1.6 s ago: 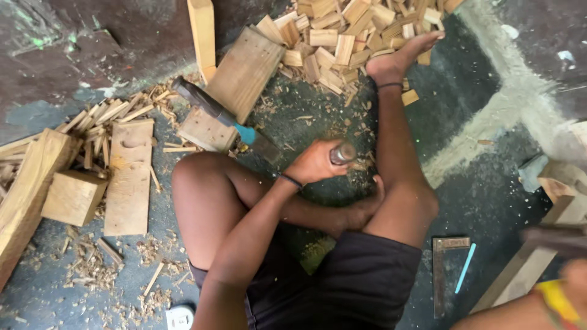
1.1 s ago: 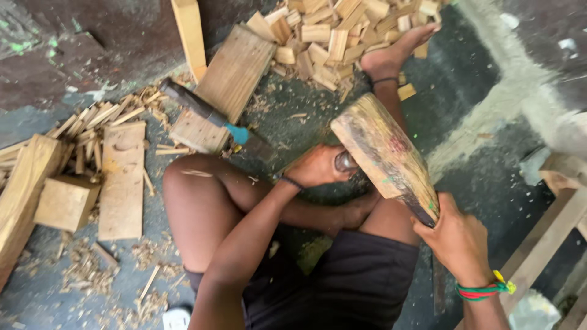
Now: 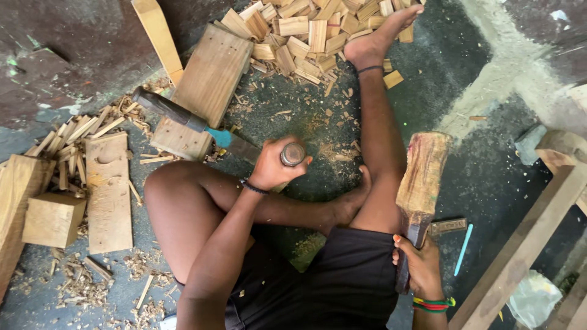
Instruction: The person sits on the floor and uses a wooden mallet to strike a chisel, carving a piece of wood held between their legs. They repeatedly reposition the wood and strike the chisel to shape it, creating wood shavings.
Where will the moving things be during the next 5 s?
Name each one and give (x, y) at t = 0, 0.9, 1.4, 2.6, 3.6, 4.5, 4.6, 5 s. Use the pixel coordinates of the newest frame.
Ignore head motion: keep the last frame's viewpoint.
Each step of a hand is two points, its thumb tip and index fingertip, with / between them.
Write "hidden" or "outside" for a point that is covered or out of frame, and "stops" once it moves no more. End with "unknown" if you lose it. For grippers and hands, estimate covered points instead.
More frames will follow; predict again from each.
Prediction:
wooden mallet: (419, 194) (524, 234) (532, 217) (543, 201) hidden (390, 197) (402, 200) (427, 203)
chisel with round metal-ringed handle: (293, 155) (303, 151) (311, 155) (326, 148) (334, 139) (337, 159) (308, 183) (272, 159)
left hand: (311, 161)/(302, 152) (316, 165)/(308, 154) (322, 169)/(315, 155) (331, 167)/(327, 150) (338, 157)/(335, 142) (338, 176)/(339, 156) (315, 200)/(317, 182) (294, 162)/(283, 159)
right hand: (398, 237)/(403, 238) (417, 34)/(415, 27) (400, 6)/(410, 8) (409, 18)/(408, 15) (419, 12)/(425, 16) (377, 248)/(383, 239) (385, 252)/(389, 250) (401, 244)/(401, 239)

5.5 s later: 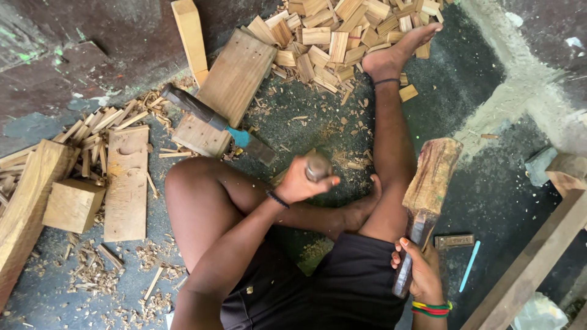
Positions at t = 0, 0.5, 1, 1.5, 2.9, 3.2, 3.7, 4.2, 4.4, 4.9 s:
wooden mallet: (427, 200) (425, 198) (429, 198) (553, 267) (579, 288) (476, 223) (376, 159) (407, 221) (430, 216) (423, 218)
chisel with round metal-ringed handle: (316, 169) (309, 151) (330, 168) (322, 163) (341, 182) (310, 149) (322, 162) (287, 142) (321, 155) (311, 152)
left hand: (337, 180)/(328, 176) (326, 162)/(313, 155) (337, 183)/(334, 167) (329, 179)/(326, 165) (340, 196)/(341, 183) (322, 173)/(319, 162) (329, 181)/(329, 165) (305, 150)/(306, 140) (326, 168)/(323, 158) (325, 161)/(314, 157)
right hand: (403, 240)/(404, 242) (402, 237)/(404, 238) (401, 233)/(402, 237) (442, 33)/(427, 28) (530, 242)/(568, 247) (448, 33)/(442, 32) (384, 222)/(407, 210) (390, 269)/(394, 265) (402, 263)/(403, 265) (398, 263)/(401, 267)

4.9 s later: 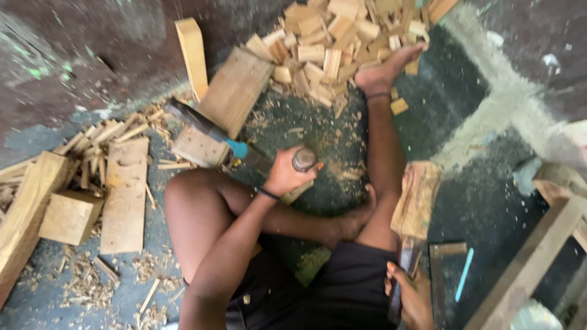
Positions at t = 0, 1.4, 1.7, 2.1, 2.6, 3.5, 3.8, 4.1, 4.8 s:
wooden mallet: (413, 222) (406, 217) (409, 215) (519, 248) (528, 261) (544, 284) (495, 203) (453, 134) (527, 269)
chisel with round metal-ringed handle: (304, 159) (315, 156) (308, 156) (313, 156) (326, 166) (333, 157) (330, 151) (335, 147) (339, 162)
left hand: (317, 168)/(306, 164) (329, 168)/(325, 157) (324, 168)/(320, 157) (327, 171)/(323, 163) (335, 180)/(331, 166) (339, 170)/(335, 157) (336, 166)/(333, 153) (337, 168)/(336, 151) (343, 172)/(339, 156)
right hand: (390, 267)/(394, 271) (385, 258)/(389, 261) (388, 255)/(391, 259) (431, 195)/(444, 191) (424, 52)/(415, 49) (426, 53)/(422, 56) (422, 51)/(420, 51) (371, 111)/(398, 102) (421, 83)/(419, 82)

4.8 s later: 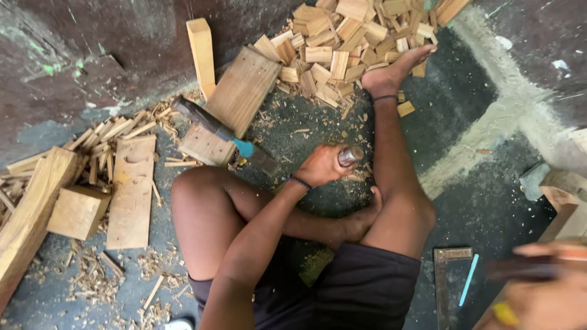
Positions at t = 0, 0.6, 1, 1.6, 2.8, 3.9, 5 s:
wooden mallet: (541, 269) (375, 149) (398, 195) hidden (427, 211) (515, 220) (370, 196)
chisel with round metal-ringed handle: (349, 157) (343, 153) (345, 163) (342, 143) (285, 158) (321, 158) (316, 161)
left hand: (353, 166)/(349, 150) (350, 170)/(345, 159) (349, 180)/(347, 162) (349, 159)/(346, 147) (307, 161)/(299, 160) (331, 174)/(327, 165) (327, 167)/(324, 155)
right hand: (438, 76)/(435, 75) (382, 156)/(407, 138) (389, 246)/(397, 243) (431, 45)/(430, 46) (403, 250)/(406, 249) (422, 133)/(424, 128) (373, 250)/(389, 244)

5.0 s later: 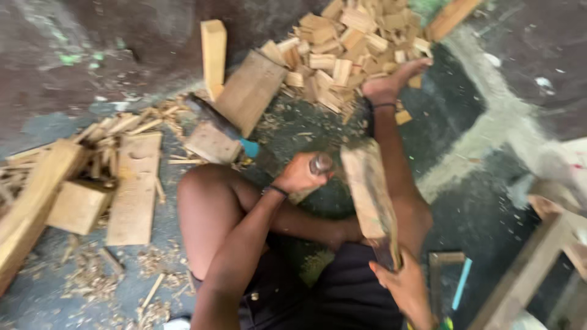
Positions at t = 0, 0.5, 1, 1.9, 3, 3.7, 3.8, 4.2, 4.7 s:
wooden mallet: (371, 200) (418, 239) (419, 241) (413, 236) hidden (458, 173) (515, 234) (451, 204) (401, 181)
chisel with round metal-ringed handle: (320, 165) (326, 169) (322, 163) (347, 190) (345, 171) (342, 167) (344, 175) (350, 166) (357, 188)
left hand: (331, 171)/(328, 159) (331, 183)/(330, 172) (335, 161)/(325, 154) (348, 205)/(346, 193) (351, 186)/(348, 171) (345, 183)/(347, 170) (346, 187)/(349, 173) (349, 185)/(351, 172) (352, 201)/(354, 187)
right hand: (375, 252)/(390, 246) (400, 286)/(402, 286) (400, 285)/(404, 286) (396, 280)/(399, 279) (430, 71)/(428, 72) (394, 217)/(408, 211) (411, 124)/(418, 116) (428, 65)/(420, 59) (396, 241)/(409, 229)

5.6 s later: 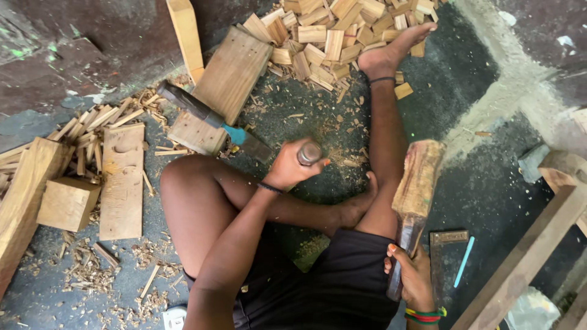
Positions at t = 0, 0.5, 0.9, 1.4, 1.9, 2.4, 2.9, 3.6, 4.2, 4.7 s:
wooden mallet: (415, 200) (416, 197) (412, 195) (504, 223) (446, 177) (396, 136) (517, 212) (367, 135) (406, 205) (405, 205)
chisel with round metal-ringed handle: (309, 154) (317, 153) (338, 161) (337, 160) (338, 157) (336, 147) (335, 155) (342, 146) (303, 147) (300, 146)
left hand: (326, 163)/(314, 158) (333, 162)/(321, 155) (339, 177)/(343, 162) (337, 174)/(338, 160) (340, 173)/(340, 161) (339, 168)/(333, 157) (340, 173)/(342, 159) (350, 167)/(347, 156) (319, 148)/(318, 140) (317, 153)/(307, 149)
right hand: (392, 245)/(396, 246) (393, 242)/(397, 242) (391, 240)/(395, 241) (425, 200)/(438, 189) (432, 35)/(435, 35) (361, 118)/(394, 101) (423, 187)/(441, 174) (376, 154)/(405, 132) (389, 252)/(394, 248) (391, 248)/(396, 244)

